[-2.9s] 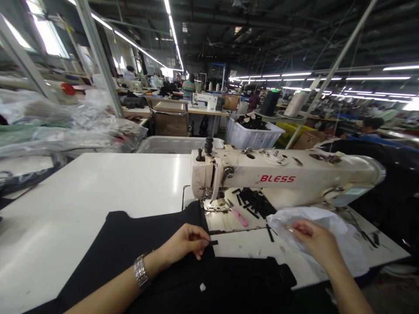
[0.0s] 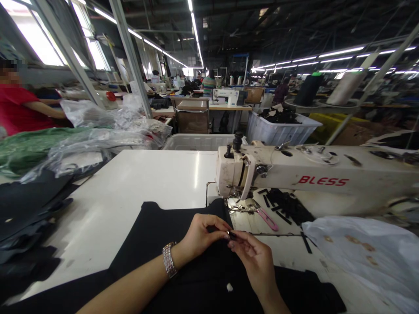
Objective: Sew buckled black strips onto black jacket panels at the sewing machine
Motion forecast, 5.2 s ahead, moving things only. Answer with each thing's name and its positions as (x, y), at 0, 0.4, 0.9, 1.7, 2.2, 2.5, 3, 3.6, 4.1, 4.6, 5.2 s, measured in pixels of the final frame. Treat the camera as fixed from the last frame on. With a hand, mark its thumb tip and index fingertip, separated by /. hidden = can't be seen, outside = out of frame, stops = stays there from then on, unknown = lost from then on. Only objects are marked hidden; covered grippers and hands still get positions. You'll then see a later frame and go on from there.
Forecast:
black jacket panel: (190, 283) (190, 283) (190, 283) (190, 283) (190, 283) (195, 269) (197, 262) (198, 257) (198, 251) (199, 245) (201, 244)
short black strip: (232, 235) (234, 238) (233, 237) (234, 236) (219, 225) (223, 203) hidden hidden hidden hidden hidden
small gold buckle: (228, 233) (230, 235) (230, 235) (231, 235) (220, 225) hidden hidden hidden hidden hidden hidden
left hand: (230, 236)/(227, 237) (232, 241)/(224, 227) (232, 240)/(224, 227) (233, 241)/(233, 239) (224, 228)/(225, 227) (224, 211)/(219, 213) (222, 215)/(219, 215) (222, 209)/(224, 207) (222, 206)/(225, 206) stops
right hand: (232, 239)/(230, 233) (233, 241)/(235, 238) (235, 240)/(234, 239) (237, 239)/(235, 238) (243, 251)/(244, 233) (243, 267)/(242, 249) (246, 264)/(248, 245) (245, 268)/(241, 255) (241, 265)/(239, 255) (243, 262)/(238, 255) (245, 257)/(240, 256)

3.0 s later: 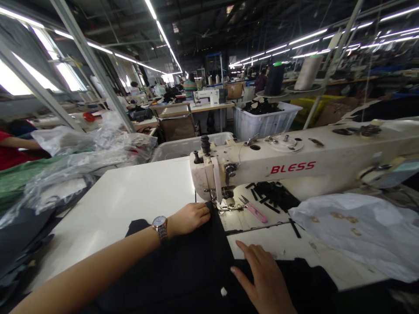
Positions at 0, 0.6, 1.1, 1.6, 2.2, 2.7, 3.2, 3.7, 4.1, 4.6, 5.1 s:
black jacket panel: (183, 275) (184, 271) (184, 266) (185, 259) (185, 259) (186, 260) (186, 259) (181, 264) (154, 283) outside (12, 214)
left hand: (209, 219)/(208, 219) (209, 212)/(212, 210) (208, 209)/(212, 208) (208, 207)/(212, 207) (207, 206)/(212, 207) (207, 206)/(212, 206) (207, 206)/(212, 207) (204, 207)/(209, 208) (182, 213)/(187, 212) (17, 238)/(29, 232) outside
right hand: (236, 263)/(237, 244) (236, 268)/(232, 255) (233, 265)/(231, 255) (234, 262)/(230, 256) (234, 258)/(231, 257) (234, 259)/(230, 258) (236, 264)/(230, 260) (232, 259)/(227, 257) (197, 260)/(192, 238) (35, 143)/(11, 143) (43, 112)/(27, 110)

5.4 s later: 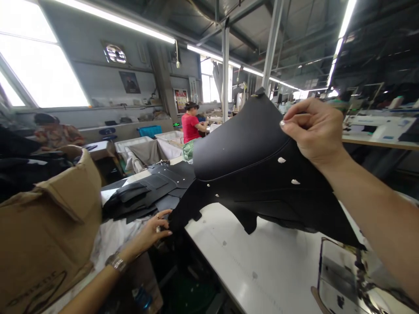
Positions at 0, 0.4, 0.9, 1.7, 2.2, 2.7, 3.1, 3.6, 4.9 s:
black jacket panel: (252, 170) (275, 175) (279, 176) hidden hidden hidden hidden hidden hidden
black jacket panel: (151, 185) (151, 185) (151, 185) (154, 184) (155, 172) (204, 226) (265, 297) (297, 306) (307, 305)
left hand: (170, 234)/(165, 235) (156, 198)/(158, 197) (168, 196)/(164, 197) (154, 194)/(154, 199) (149, 153)/(144, 154) (199, 260)/(202, 261) outside/(275, 313) outside outside
right hand: (281, 123)/(286, 122) (323, 113)/(323, 107) (286, 180)/(290, 171) (282, 257)/(276, 243) (276, 246)/(272, 234) (270, 256)/(266, 249) outside outside outside

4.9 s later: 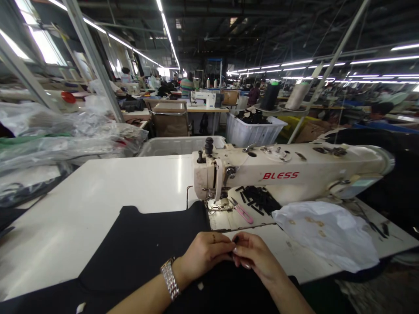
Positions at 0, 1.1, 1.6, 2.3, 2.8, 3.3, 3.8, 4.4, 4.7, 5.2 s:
short black strip: (234, 247) (222, 228) (222, 228) (219, 226) (218, 226) (217, 234) (218, 233) (218, 236) (217, 241) (218, 229)
small gold buckle: hidden (291, 221) (234, 229) (221, 226) (220, 226) (220, 232) (221, 231) (220, 235) (216, 244) (214, 227)
left hand: (233, 258)/(239, 249) (222, 228)/(213, 226) (220, 229)/(216, 226) (217, 226)/(213, 224) (216, 223)/(216, 222) (214, 236)/(215, 233) (216, 236)/(217, 231) (215, 238)/(217, 236) (217, 243)/(216, 239) (215, 231)/(208, 229)
right hand: (232, 247)/(233, 244) (295, 223)/(296, 223) (236, 227)/(236, 224) (222, 224)/(222, 221) (218, 226)/(221, 224) (221, 234)/(223, 233) (220, 235)/(223, 232) (216, 242)/(221, 240) (213, 244)/(219, 242) (216, 236)/(218, 231)

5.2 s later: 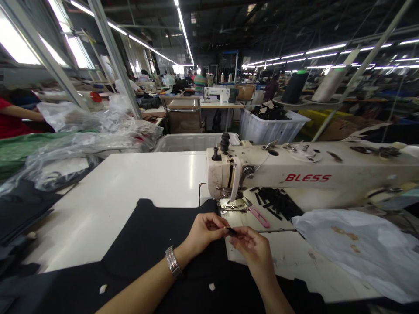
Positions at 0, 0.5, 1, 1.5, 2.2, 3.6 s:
right hand: (230, 238)/(231, 233) (233, 234)/(232, 232) (233, 236)/(232, 235) (235, 234)/(235, 236) (236, 231)/(232, 230) (228, 234)/(225, 232)

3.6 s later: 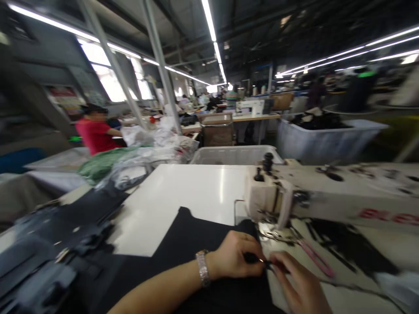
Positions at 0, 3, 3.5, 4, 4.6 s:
black jacket panel: (187, 266) (222, 275) (224, 273) (222, 279) (173, 280)
left hand: (267, 270)/(267, 266) (252, 226)/(255, 229) (251, 226)/(256, 229) (250, 224)/(254, 227) (191, 199)/(199, 194)

